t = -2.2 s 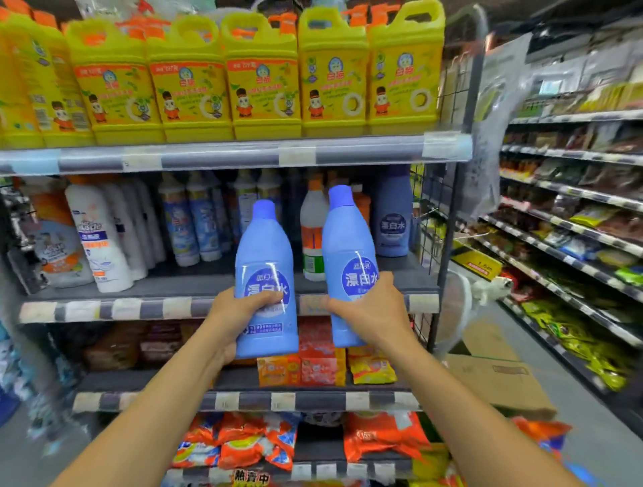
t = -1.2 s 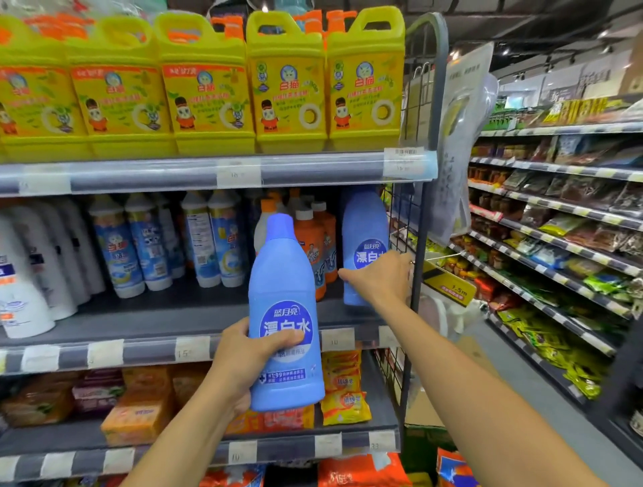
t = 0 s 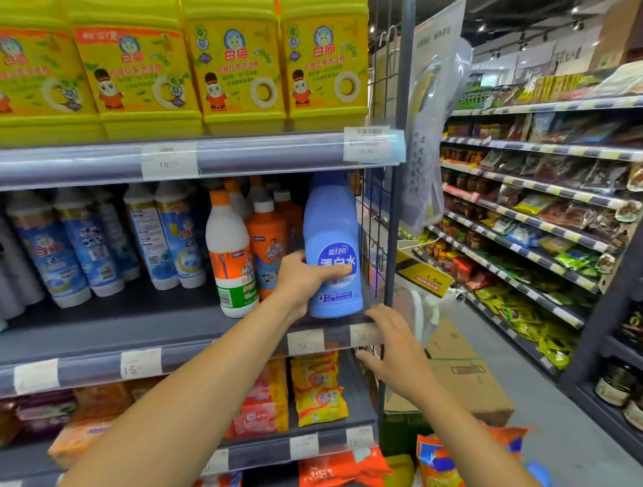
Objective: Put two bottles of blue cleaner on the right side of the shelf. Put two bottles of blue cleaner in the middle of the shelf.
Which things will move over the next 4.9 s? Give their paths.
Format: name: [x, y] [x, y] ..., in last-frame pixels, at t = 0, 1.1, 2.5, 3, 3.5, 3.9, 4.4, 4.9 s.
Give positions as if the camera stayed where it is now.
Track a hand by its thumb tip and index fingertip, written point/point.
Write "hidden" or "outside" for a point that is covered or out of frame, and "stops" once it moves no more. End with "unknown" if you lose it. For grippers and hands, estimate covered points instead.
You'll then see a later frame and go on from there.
slim white cleaner bottle with blue and gold label: [88, 243] [88, 243] [88, 243] [88, 243] [88, 243] [90, 242] [88, 242] [107, 250]
left hand: [351, 274]/[335, 259] [315, 330]/[303, 310] [29, 445]/[50, 404] [15, 339]/[12, 322] [34, 297]/[17, 290] [64, 272]/[49, 256] [73, 266]/[49, 247] [82, 268]/[57, 253]
right hand: [354, 349]/[362, 310] [355, 348]/[361, 315] [94, 409]/[126, 350] [66, 312]/[92, 284] [63, 260]/[88, 252] [71, 253]/[85, 244] [70, 258]/[85, 245] [89, 258]/[122, 246]

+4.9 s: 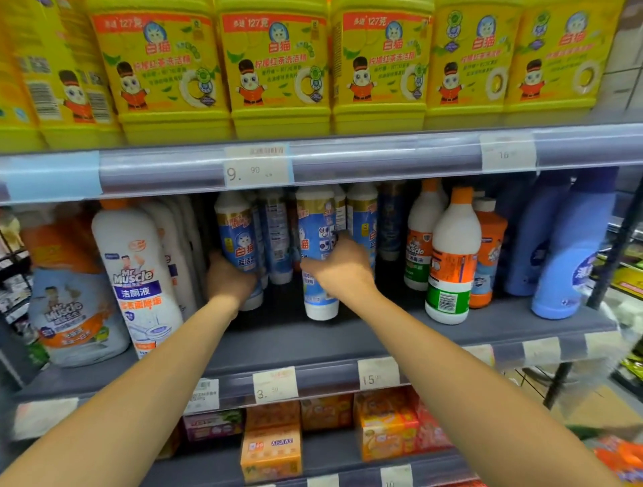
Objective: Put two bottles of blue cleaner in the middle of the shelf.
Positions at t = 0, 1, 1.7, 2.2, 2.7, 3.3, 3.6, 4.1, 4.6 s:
slim white cleaner bottle with blue and gold label: [238, 248] [240, 248] [325, 251] [335, 248] [333, 247] [339, 246] stops
slim white cleaner bottle with blue and gold label: [318, 251] [372, 244] stops
slim white cleaner bottle with blue and gold label: [257, 239] [257, 239] [257, 239] [257, 239] [257, 239] [257, 239] [257, 239] [243, 238] [242, 239]
left hand: [264, 270]/[233, 254] [267, 273]/[243, 259] [349, 284]/[326, 261] [356, 280]/[333, 257] [352, 291]/[327, 267] [358, 296]/[332, 273] [318, 314]/[306, 295] [268, 284]/[250, 261] [256, 244]/[242, 231]
right hand: [302, 260]/[321, 247] [354, 263]/[382, 246] [375, 330]/[386, 310] [379, 361]/[382, 312] [379, 368]/[381, 312] [378, 369]/[379, 313] [344, 345]/[351, 313] [269, 246]/[282, 235] [254, 239]/[273, 223]

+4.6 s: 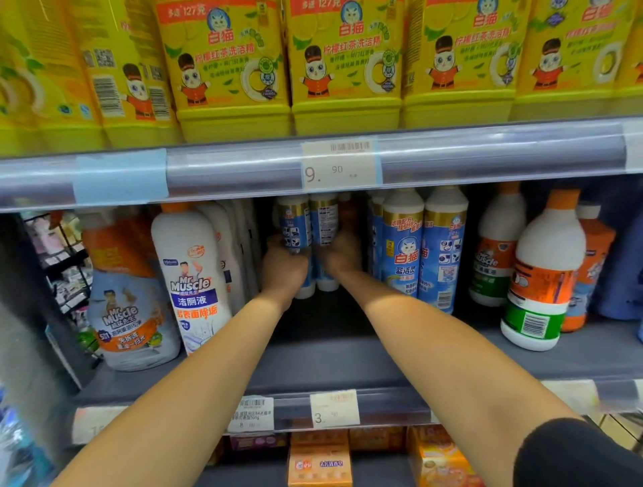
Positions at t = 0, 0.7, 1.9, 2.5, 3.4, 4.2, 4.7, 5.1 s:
slim white cleaner bottle with blue and gold label: [295, 244] [295, 245] [362, 276] [435, 284] [450, 277] [450, 275] [450, 276] [442, 276]
slim white cleaner bottle with blue and gold label: [325, 241] [336, 251] [523, 311] [536, 298] [497, 272] [476, 269] stops
left hand: [307, 249]/[292, 234] [294, 251]/[291, 235] [364, 283]/[332, 262] [431, 297]/[389, 262] [440, 329]/[408, 293] [440, 330]/[409, 296] [441, 330]/[409, 296] [438, 329]/[405, 291]
right hand: [304, 243]/[323, 226] [319, 248]/[328, 242] [495, 310]/[493, 288] [507, 297]/[514, 272] [470, 285]/[486, 249] [460, 334]/[464, 293] [438, 334]/[467, 307] [438, 333]/[464, 308]

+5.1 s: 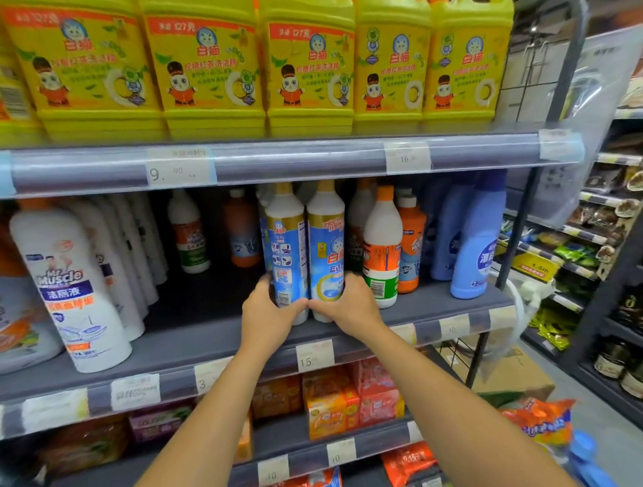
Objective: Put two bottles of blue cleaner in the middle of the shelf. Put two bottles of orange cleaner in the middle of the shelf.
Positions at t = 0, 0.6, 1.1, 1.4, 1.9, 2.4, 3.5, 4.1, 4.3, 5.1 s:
white bottle with orange cap and orange-green label: [382, 248] [382, 248] [382, 248] [388, 246] [373, 247] [370, 250] [300, 394] [156, 352] [155, 329] [169, 292]
orange cleaner bottle with white cap: [409, 245] [409, 245] [409, 245] [409, 245] [407, 245] [406, 245] [394, 348] [227, 317] [220, 292] [236, 241]
left hand: [306, 299]/[282, 271] [305, 301]/[280, 271] [305, 290]/[276, 270] [409, 293]/[388, 264] [404, 280]/[357, 249] [401, 275]/[362, 255] [356, 421]/[303, 383] [190, 372]/[168, 352] [185, 342]/[166, 332] [193, 297]/[173, 293]
right hand: [306, 301]/[331, 281] [311, 301]/[328, 280] [394, 294]/[391, 277] [416, 281]/[420, 259] [396, 267]/[407, 244] [387, 271]/[400, 247] [392, 395]/[372, 342] [203, 335]/[225, 306] [196, 302]/[231, 280] [216, 256]/[244, 237]

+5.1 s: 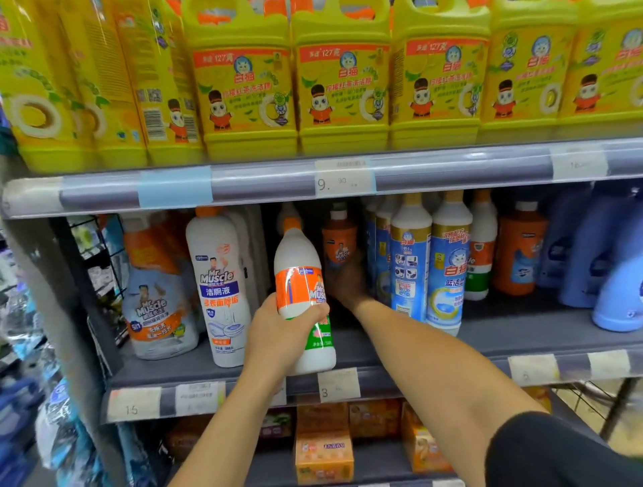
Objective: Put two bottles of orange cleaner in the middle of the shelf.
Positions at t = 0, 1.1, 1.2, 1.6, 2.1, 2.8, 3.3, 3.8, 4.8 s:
white bottle with orange cap and orange-green label: [303, 297] [297, 270] [298, 264] [298, 256] [298, 251] [301, 247] [307, 242] stops
left hand: [325, 305]/[304, 299] [323, 286]/[298, 275] [325, 280]/[299, 267] [321, 279]/[293, 259] [329, 292]/[293, 271] [321, 293]/[302, 285] [334, 345]/[326, 345] [440, 353]/[419, 335] [505, 274]/[463, 260]
right hand: [322, 267]/[346, 249] [328, 329]/[341, 319] [332, 345]/[343, 321] [344, 377]/[344, 330] [343, 376]/[344, 328] [343, 377]/[344, 330] [341, 377]/[346, 333] [488, 362]/[468, 329] [522, 258]/[536, 251]

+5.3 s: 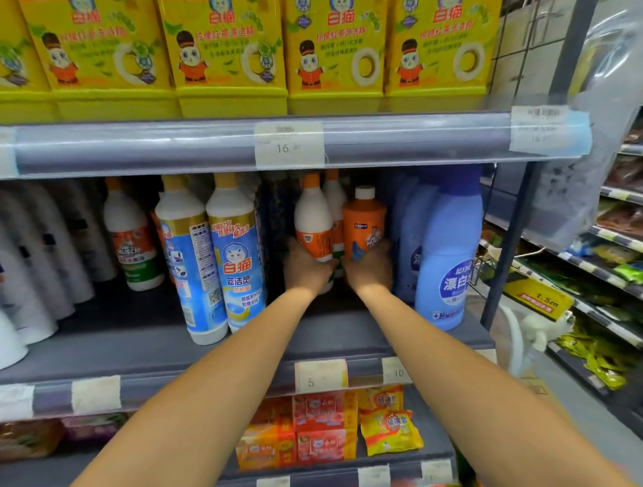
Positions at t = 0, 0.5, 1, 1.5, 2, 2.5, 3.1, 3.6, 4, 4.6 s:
white bottle with orange cap and orange-green label: [314, 233] [314, 238] [323, 285] [240, 403] [38, 405] outside [32, 286] [65, 271] [87, 260] [109, 254]
orange cleaner bottle with white cap: [364, 235] [358, 248] [383, 290] [334, 419] [148, 418] [85, 312] [136, 264] [150, 257] stops
left hand: [335, 259]/[309, 241] [333, 260]/[311, 242] [363, 319]/[317, 285] [286, 442]/[243, 401] [96, 431]/[53, 404] [23, 374]/[16, 340] [64, 308]/[43, 290] [89, 297]/[77, 275] [115, 285]/[94, 262] [129, 301]/[112, 274]
right hand: [343, 253]/[369, 246] [337, 265]/[363, 253] [354, 310]/[391, 288] [294, 457]/[336, 390] [111, 454]/[173, 382] [55, 327]/[121, 299] [124, 276]/[166, 261] [142, 285]/[178, 265] [86, 361]/[142, 330] [94, 404]/[141, 338]

